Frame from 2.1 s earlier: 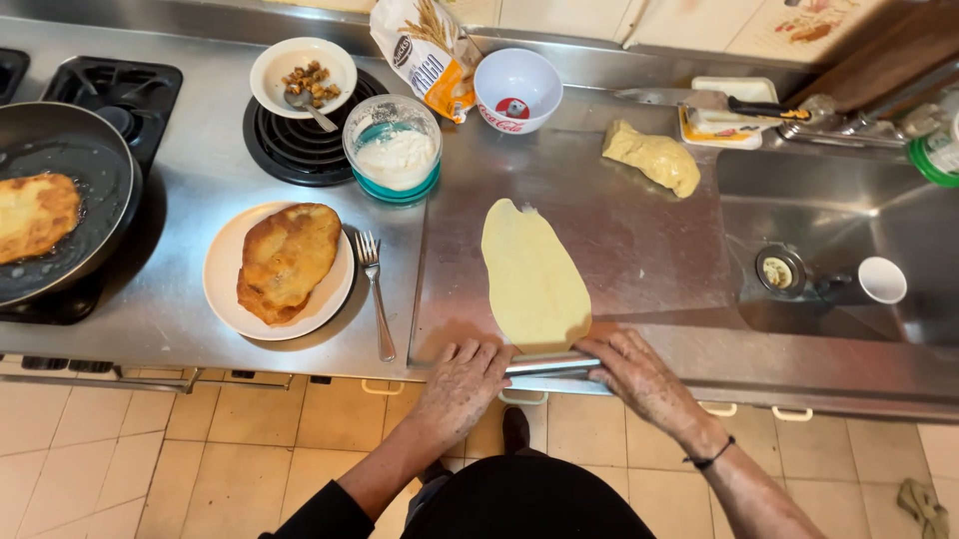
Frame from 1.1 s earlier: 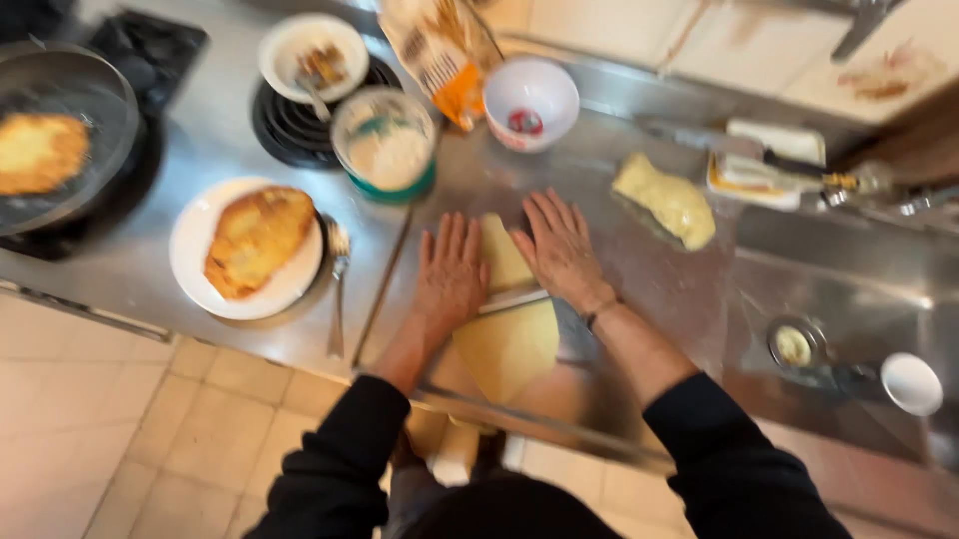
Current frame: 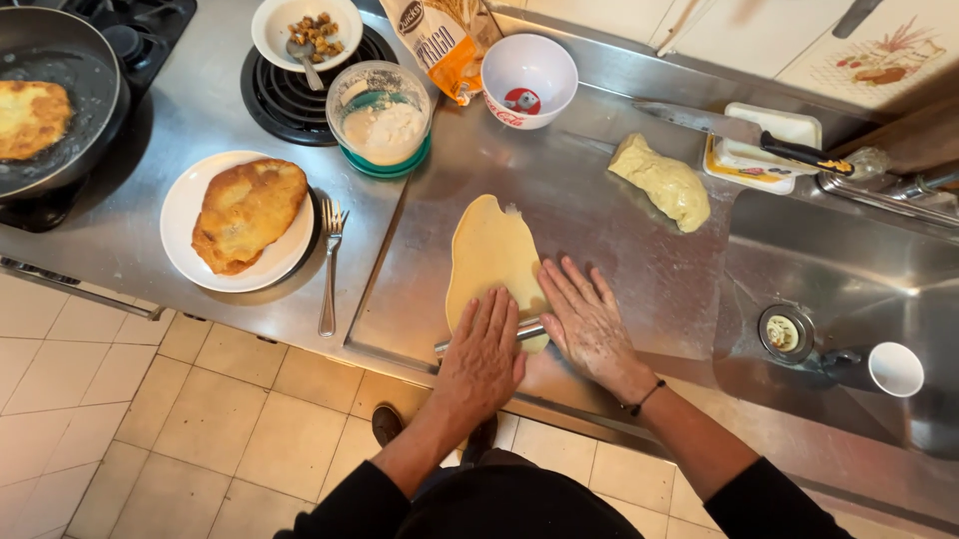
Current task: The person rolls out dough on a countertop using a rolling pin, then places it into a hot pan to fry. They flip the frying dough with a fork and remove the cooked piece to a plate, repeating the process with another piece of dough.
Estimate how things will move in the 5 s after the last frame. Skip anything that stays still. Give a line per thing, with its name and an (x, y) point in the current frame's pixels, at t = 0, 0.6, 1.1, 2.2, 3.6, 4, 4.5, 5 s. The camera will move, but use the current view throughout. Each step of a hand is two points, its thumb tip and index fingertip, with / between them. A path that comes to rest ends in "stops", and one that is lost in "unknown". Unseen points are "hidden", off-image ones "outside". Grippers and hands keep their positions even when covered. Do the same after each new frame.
steel rolling pin: (512, 334) (529, 356) (525, 378) (493, 250) (490, 193) (492, 186) (497, 169) (511, 156)
left hand: (527, 355)/(516, 302) (538, 411)/(538, 353) (486, 386)/(486, 353) (484, 245)/(457, 206) (471, 145)/(470, 141) (472, 137)/(473, 129) (467, 258)/(462, 237) (486, 288)/(472, 251)
right hand: (540, 320)/(538, 274) (559, 382)/(561, 335) (574, 398)/(569, 362) (488, 252)/(493, 208) (480, 164)/(487, 171) (486, 194)/(486, 171) (514, 133)/(513, 133) (515, 163)/(501, 136)

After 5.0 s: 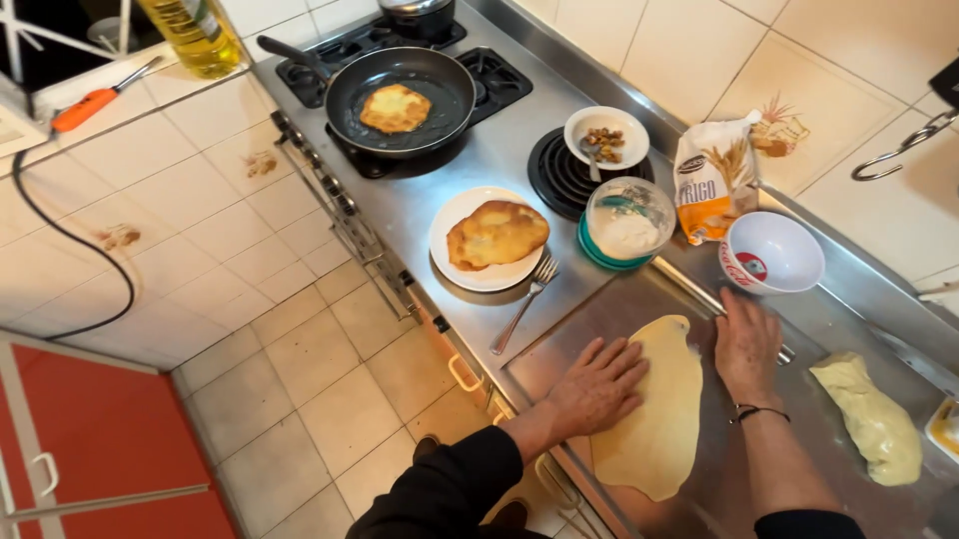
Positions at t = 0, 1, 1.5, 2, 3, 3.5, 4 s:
metal fork: (524, 302) (539, 301) (451, 216) (364, 88) (354, 82) (413, 91) (411, 89)
round golden fried flatbread: (394, 108) (394, 108) (394, 108) (394, 108) (387, 105) (422, 106) (426, 105)
left hand: (641, 403)/(647, 365) (318, 335)/(321, 353) (258, 263)/(256, 279) (252, 105)/(255, 94) (282, 60)/(292, 46) (275, 55)/(280, 40) (262, 55)/(259, 28)
right hand: (720, 316)/(723, 289) (525, 324)/(539, 327) (436, 234)/(455, 223) (367, 93)/(364, 87) (357, 86)/(358, 84) (413, 98)/(421, 94) (411, 97)/(418, 93)

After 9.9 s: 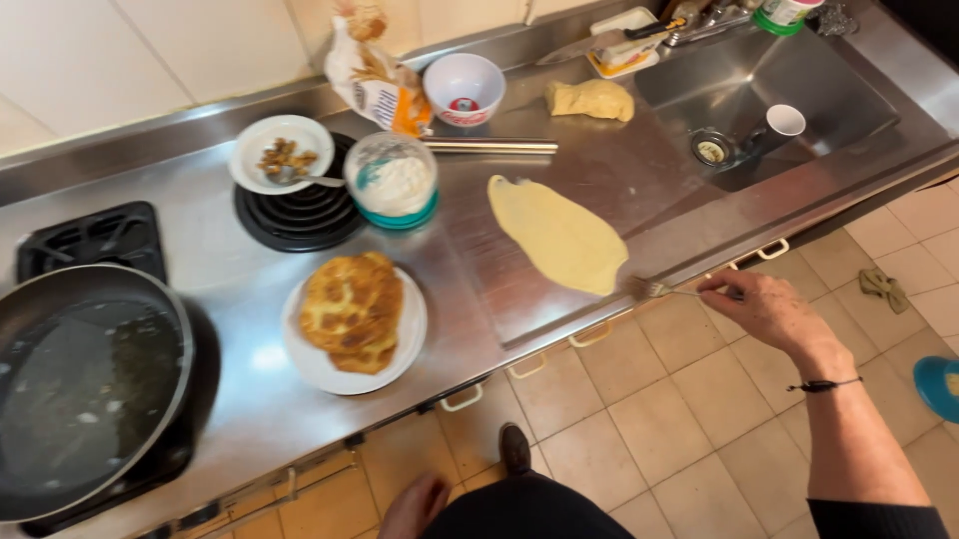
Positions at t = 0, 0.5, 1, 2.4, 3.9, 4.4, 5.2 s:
flat oval sheet of raw dough: (559, 235) (559, 235) (557, 231) (547, 215) (544, 138) (378, 207) outside
metal fork: (686, 290) (677, 283) (702, 242) (625, 204) stops
left hand: (450, 489)/(442, 498) (606, 303)/(598, 288) (614, 292)/(606, 285) (596, 242)/(586, 244) (538, 103)/(522, 110) (317, 168)/(306, 171) outside
right hand: (704, 295)/(702, 299) (695, 289)/(690, 283) (714, 249)/(709, 249) (609, 251)/(607, 237) (569, 92)/(563, 90) (376, 145)/(370, 146) outside

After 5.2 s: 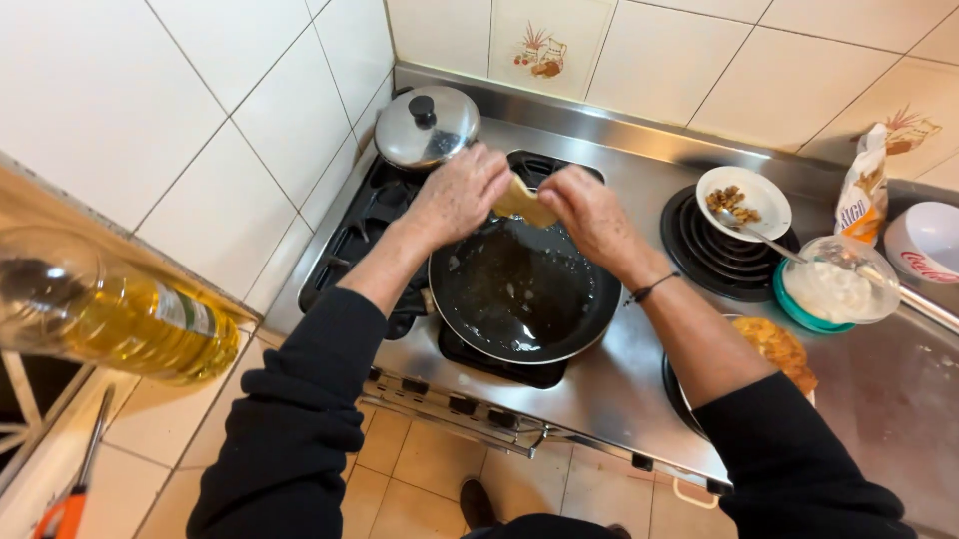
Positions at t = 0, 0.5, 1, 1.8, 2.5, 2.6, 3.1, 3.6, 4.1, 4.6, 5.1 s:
flat oval sheet of raw dough: (523, 202) (514, 257) (511, 290) stops
left hand: (516, 176)/(504, 181) (500, 272)/(492, 268) (506, 325)/(483, 316) (637, 468)/(618, 468) (732, 403)/(711, 378) (736, 404)/(713, 378) (727, 394)/(698, 365) (732, 381)/(708, 359) (720, 385)/(704, 350) (722, 373)/(703, 345) (723, 341)/(704, 327)
right hand: (541, 194)/(541, 191) (528, 277)/(534, 271) (532, 334)/(540, 328) (733, 435)/(725, 416) (923, 453)/(920, 448) (935, 401)/(934, 394) (808, 295)/(824, 282) (831, 279)/(842, 275) (755, 349)/(751, 342) (760, 360)/(768, 351) (812, 357)/(813, 353)

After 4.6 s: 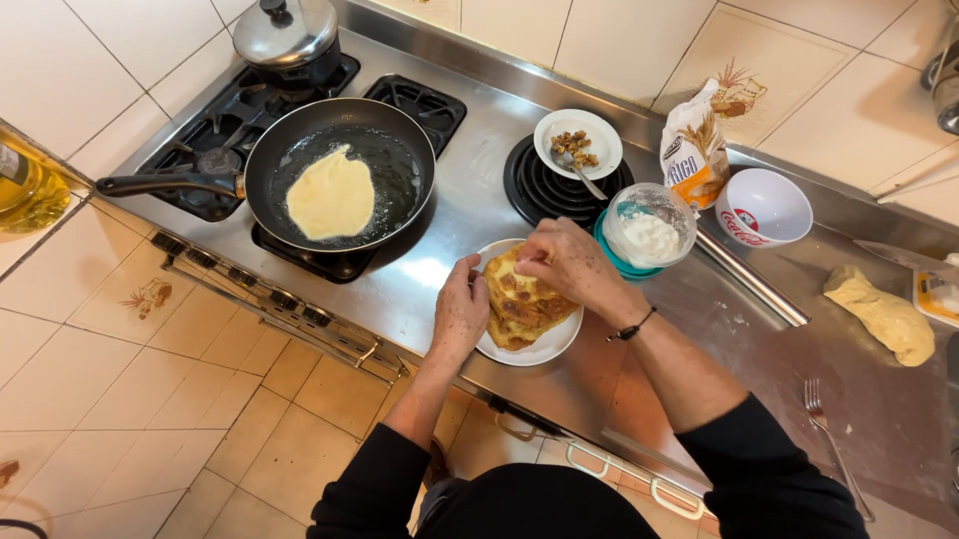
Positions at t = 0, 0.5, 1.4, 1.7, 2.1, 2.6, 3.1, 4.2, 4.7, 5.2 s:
left hand: (480, 279)/(478, 256) (504, 259)/(499, 247) (535, 341)/(503, 274) (540, 339)/(495, 265) (537, 338)/(491, 263) (536, 338)/(492, 267) (538, 339)/(495, 271) (513, 336)/(476, 275) (548, 344)/(509, 260) (536, 338)/(495, 255)
right hand: (513, 270)/(525, 264) (553, 270)/(560, 268) (541, 281)/(544, 276) (520, 260)/(522, 260) (532, 283)/(535, 281) (632, 227)/(639, 221) (626, 244)/(632, 239) (522, 253)/(526, 251) (565, 277)/(545, 254) (574, 275)/(573, 244)

